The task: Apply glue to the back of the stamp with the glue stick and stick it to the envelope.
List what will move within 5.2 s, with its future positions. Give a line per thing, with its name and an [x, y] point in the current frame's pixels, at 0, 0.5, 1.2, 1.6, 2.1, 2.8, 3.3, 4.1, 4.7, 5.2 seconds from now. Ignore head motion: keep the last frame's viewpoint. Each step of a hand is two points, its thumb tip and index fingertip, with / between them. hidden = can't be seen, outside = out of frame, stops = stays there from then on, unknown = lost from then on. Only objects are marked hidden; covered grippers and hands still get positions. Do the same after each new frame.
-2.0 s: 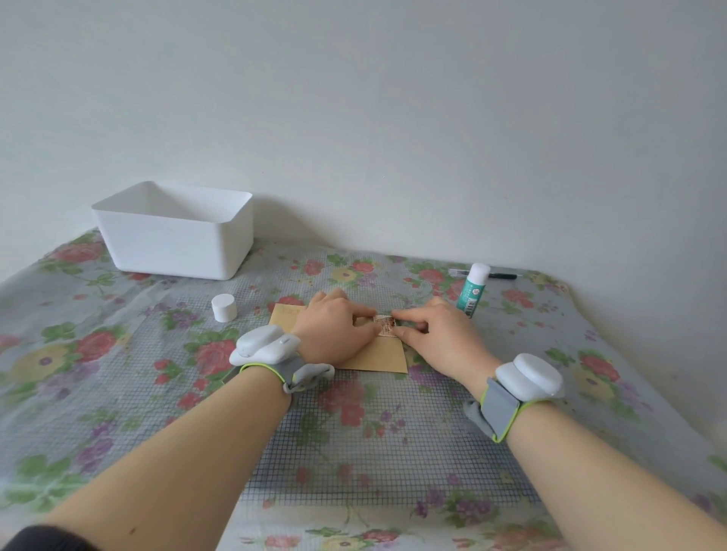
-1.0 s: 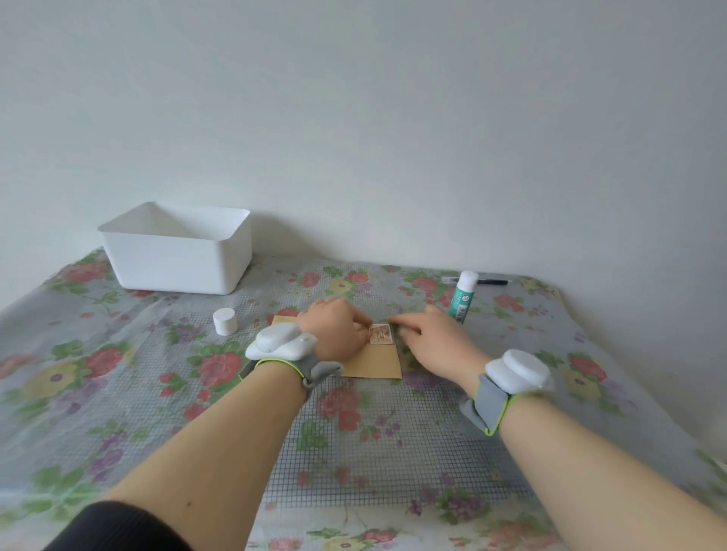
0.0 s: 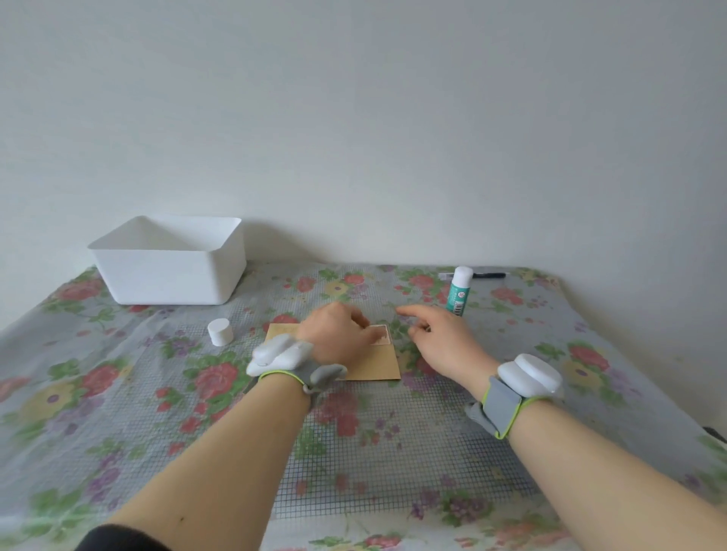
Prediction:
postage stamp: [381, 334] [376, 334] [376, 334] [376, 334] [376, 334] [376, 305] [358, 340] [361, 352] stops
green and white glue stick: [458, 292] [458, 292] [458, 292] [458, 292] [458, 292] [458, 292] [458, 292] [394, 297] [365, 332] [371, 325]
left hand: [383, 323]/[372, 328] [336, 321]/[340, 309] [341, 336]/[338, 317] [341, 337]/[339, 316] [342, 337]/[338, 312] [343, 291]/[347, 306] [346, 322]/[349, 314] [354, 354]/[362, 346] [348, 356]/[353, 357] [350, 354]/[355, 353]
right hand: [412, 321]/[394, 303] [385, 335]/[371, 324] [397, 332]/[377, 321] [403, 325]/[381, 310] [371, 335]/[377, 312] [379, 306]/[376, 300] [471, 311]/[491, 294] [380, 288]/[398, 290] [355, 326]/[374, 322] [361, 321]/[378, 316]

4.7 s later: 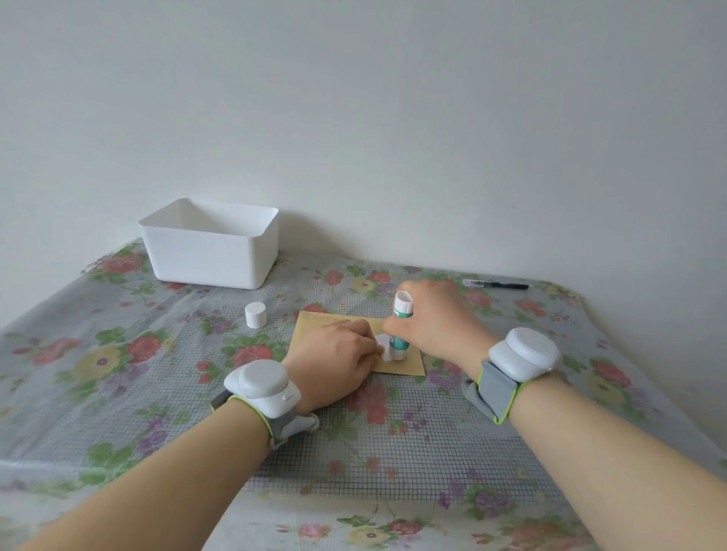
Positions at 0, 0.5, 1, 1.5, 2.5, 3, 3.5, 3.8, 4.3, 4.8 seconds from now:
postage stamp: [385, 347] [389, 347] [390, 347] [389, 346] [406, 319] [401, 328] stops
green and white glue stick: [400, 326] [406, 321] [392, 311] [394, 301] [473, 301] [490, 298] [485, 316] [479, 289] [467, 296] [467, 294]
left hand: [378, 349]/[380, 350] [380, 348]/[383, 347] [379, 351]/[387, 346] [381, 349]/[390, 344] [391, 298]/[387, 307] stops
right hand: [387, 321]/[406, 318] [392, 317]/[411, 312] [380, 306]/[396, 304] [382, 299]/[394, 296] [462, 315]/[467, 302] [490, 302]/[502, 291] [474, 294]/[491, 301] [465, 298]/[490, 262] [450, 315]/[463, 298] [431, 320]/[429, 317]

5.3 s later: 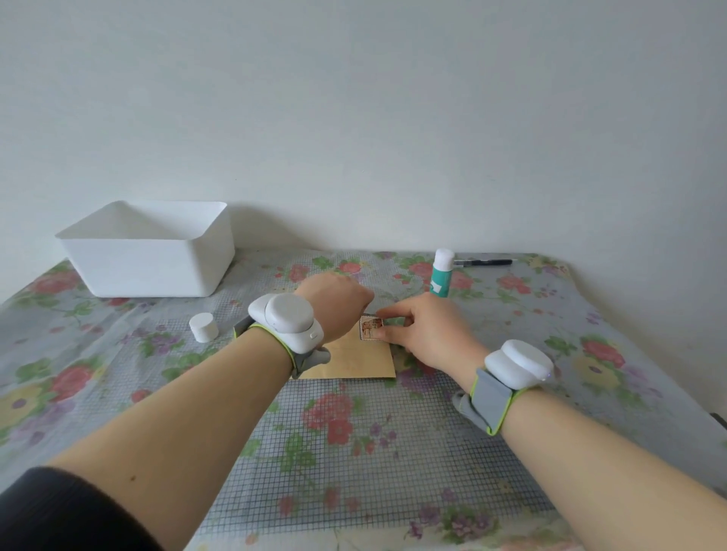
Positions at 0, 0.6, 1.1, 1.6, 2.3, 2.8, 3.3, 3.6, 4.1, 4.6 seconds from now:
green and white glue stick: [441, 277] [441, 277] [441, 277] [441, 277] [441, 277] [441, 277] [440, 281] [441, 279] [438, 279] [395, 273]
left hand: [355, 289]/[354, 297] [361, 296]/[356, 298] [368, 326]/[368, 314] [358, 324]/[361, 303] [332, 338]/[333, 314] [400, 349]/[383, 309] [394, 345]/[387, 313] [389, 347]/[385, 313] [379, 332]/[387, 309] [385, 247]/[387, 264]
right hand: [373, 323]/[373, 304] [372, 322]/[374, 305] [373, 322]/[374, 305] [372, 324]/[369, 308] [361, 327]/[363, 304] [464, 290]/[453, 294] [428, 310]/[430, 289] [421, 292]/[431, 288] [414, 295]/[430, 297] [385, 295]/[399, 282]

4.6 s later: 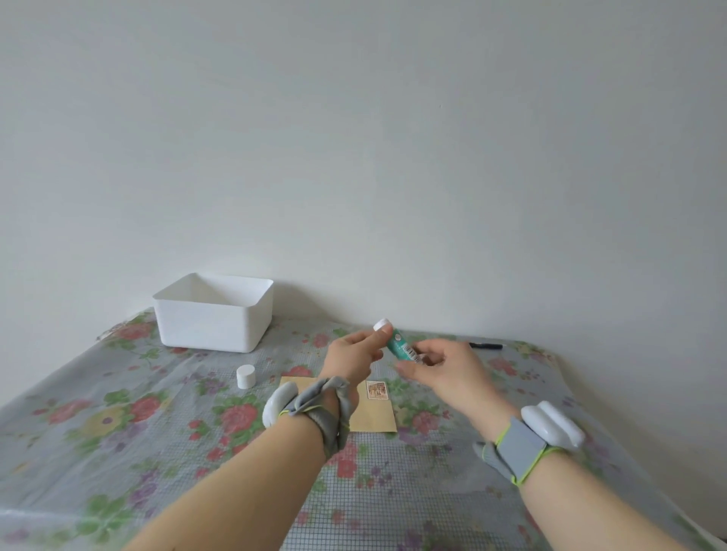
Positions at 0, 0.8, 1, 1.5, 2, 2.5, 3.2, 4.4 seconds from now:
green and white glue stick: [399, 344] [379, 338] [377, 339] [375, 340] [370, 342] [371, 347] [340, 351] [379, 352]
white glue stick cap: [245, 376] [245, 376] [245, 376] [245, 376] [245, 376] [269, 360] [307, 334] [362, 337]
left hand: [392, 325]/[394, 337] [361, 318]/[367, 327] [359, 319]/[363, 328] [356, 321]/[363, 328] [354, 320]/[356, 329] [245, 368]/[250, 360] [311, 328]/[310, 335] [359, 323]/[354, 319]
right hand: [390, 360]/[402, 352] [401, 337]/[391, 355] [393, 354]/[397, 345] [392, 355]/[395, 344] [386, 354]/[387, 343] [389, 350]/[385, 354] [361, 355]/[363, 350] [374, 362]/[396, 369]

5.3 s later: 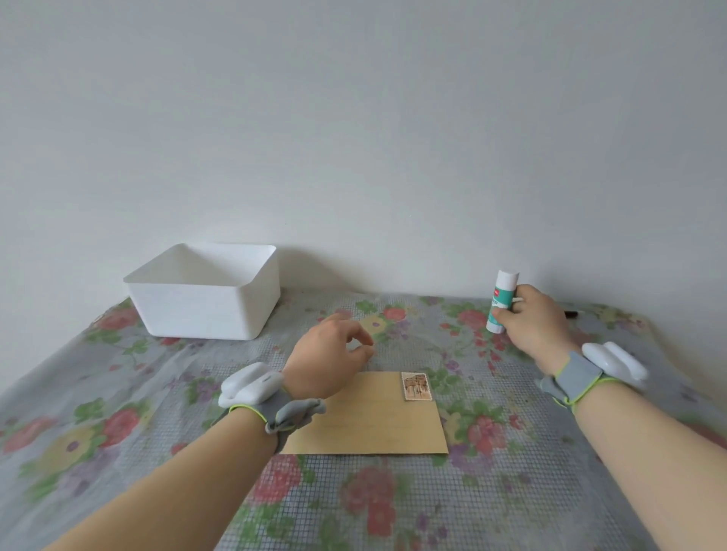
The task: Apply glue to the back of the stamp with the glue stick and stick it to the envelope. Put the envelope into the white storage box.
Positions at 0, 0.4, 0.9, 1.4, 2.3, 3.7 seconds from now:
postage stamp: [416, 386] [416, 386] [413, 351] [378, 323] [323, 203] hidden
brown paper envelope: [362, 411] [359, 411] [355, 400] [318, 378] [265, 232] hidden
white storage box: [207, 291] [207, 291] [207, 291] [207, 291] [203, 294] [234, 291]
left hand: [374, 340]/[374, 339] [362, 404]/[340, 365] [334, 356]/[317, 349] [293, 331]/[273, 327] [174, 288]/[189, 280] [182, 294]/[169, 294]
right hand: [493, 308]/[499, 303] [528, 323]/[526, 299] [466, 323]/[458, 339] [355, 351]/[363, 347] [306, 247]/[300, 245] [249, 273]/[266, 289]

